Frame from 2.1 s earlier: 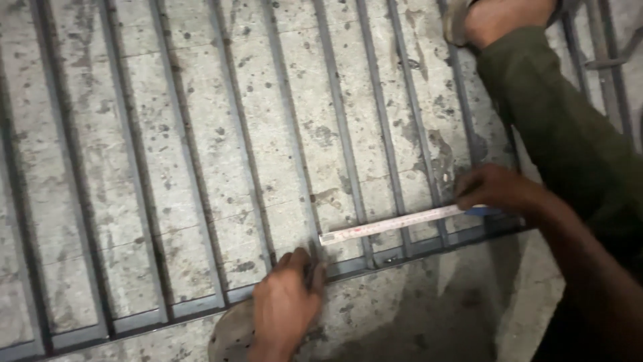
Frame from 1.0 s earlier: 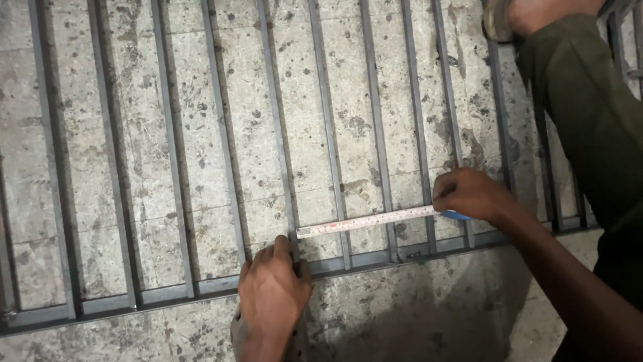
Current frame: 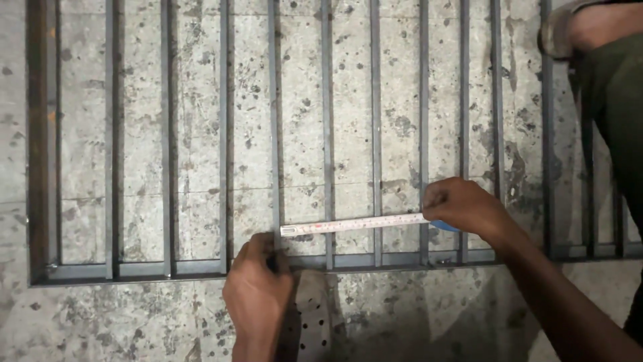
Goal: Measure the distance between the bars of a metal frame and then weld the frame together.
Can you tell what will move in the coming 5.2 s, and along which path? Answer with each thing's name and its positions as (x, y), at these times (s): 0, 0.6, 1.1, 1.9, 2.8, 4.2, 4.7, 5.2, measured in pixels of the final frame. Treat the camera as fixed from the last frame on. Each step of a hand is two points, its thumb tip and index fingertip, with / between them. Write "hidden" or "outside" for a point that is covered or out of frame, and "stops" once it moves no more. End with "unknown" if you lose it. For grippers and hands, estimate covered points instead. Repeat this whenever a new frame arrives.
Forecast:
tape measure: (440, 222) (440, 225) (441, 228) (443, 230) (395, 234) (415, 230) (352, 224) (346, 225)
left hand: (276, 257)/(268, 239) (276, 261)/(268, 244) (276, 265)/(268, 245) (249, 260)/(240, 252) (228, 269)/(219, 260) (230, 265)/(219, 257) (172, 267)/(162, 263) (179, 266)/(168, 265)
right hand: (428, 215)/(429, 212) (425, 218)/(430, 218) (426, 219)/(430, 220) (426, 221)/(430, 223) (381, 227)/(386, 227) (398, 221)/(403, 220) (339, 219)/(344, 213) (334, 220)/(337, 214)

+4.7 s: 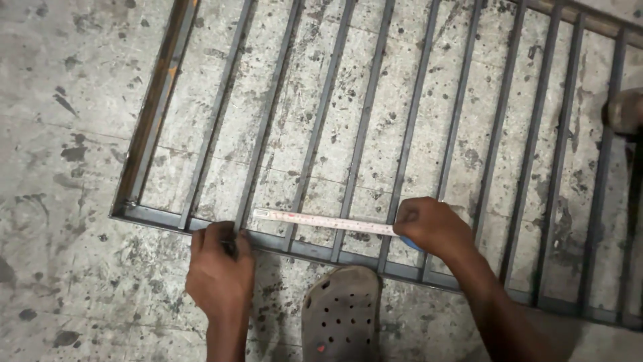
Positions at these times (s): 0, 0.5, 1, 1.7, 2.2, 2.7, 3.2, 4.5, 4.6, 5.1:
tape measure: (408, 239) (402, 239) (401, 244) (410, 247) (359, 237) (356, 237) stops
left hand: (239, 233)/(229, 227) (244, 234)/(233, 231) (242, 234)/(234, 230) (242, 232)/(235, 228) (194, 229)/(171, 221) (189, 223)/(181, 221) (185, 221)/(176, 218) stops
right hand: (398, 231)/(400, 227) (393, 231)/(394, 227) (393, 237)/(393, 236) (398, 238)/(400, 238) (350, 230)/(351, 226) (346, 231)/(347, 228) (344, 230)/(347, 227) stops

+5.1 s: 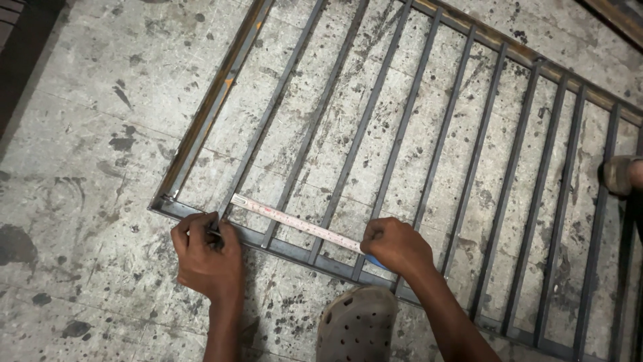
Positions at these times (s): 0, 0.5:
right hand: (365, 250)/(367, 248) (354, 244)/(356, 240)

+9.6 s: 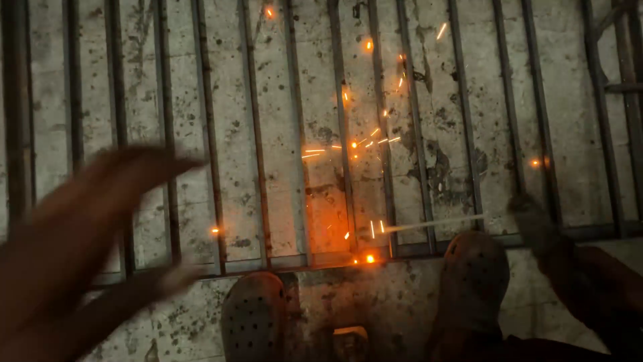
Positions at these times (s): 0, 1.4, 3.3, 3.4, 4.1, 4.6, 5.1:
welding electrode holder with rod: (541, 233) (503, 261) (430, 251) (432, 252) (436, 254) (426, 248) (408, 244)
left hand: (197, 253)/(192, 164) (335, 165)/(337, 121) (334, 167)/(334, 124) (332, 168)/(334, 121) (335, 165)/(335, 120) (290, 151)/(287, 100) (261, 165)/(255, 114)
right hand: (600, 283)/(593, 264) (537, 296)/(523, 274) (482, 290)/(455, 262) (481, 286)/(458, 251) (474, 288)/(460, 241) (458, 286)/(430, 264) (451, 285)/(419, 266)

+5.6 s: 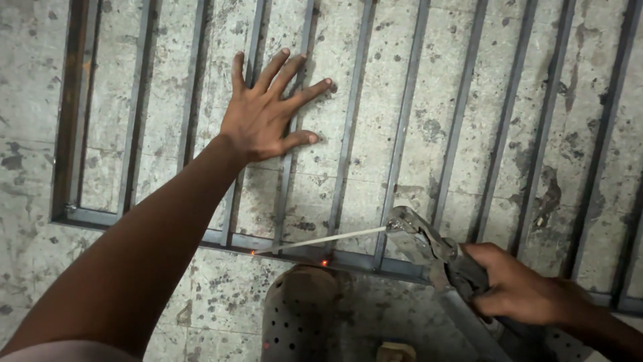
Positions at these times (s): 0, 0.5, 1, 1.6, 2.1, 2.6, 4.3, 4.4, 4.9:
welding electrode holder with rod: (440, 254) (450, 247) (440, 247) (429, 248) (382, 237) (370, 236) (497, 199) (440, 226) (368, 226)
left hand: (320, 144)/(325, 83) (318, 146)/(324, 89) (317, 142)/(329, 84) (314, 147)/(323, 87) (314, 146)/(322, 89) (313, 140)/(325, 80) (202, 111)/(185, 33) (220, 122)/(204, 56) (239, 126)/(223, 63)
right hand: (474, 301)/(443, 270) (490, 300)/(457, 271) (481, 296)/(464, 247) (464, 293)/(453, 246) (412, 279)/(393, 259) (406, 278)/(385, 236) (507, 269)/(480, 236) (473, 280)/(452, 255) (398, 267)/(391, 217)

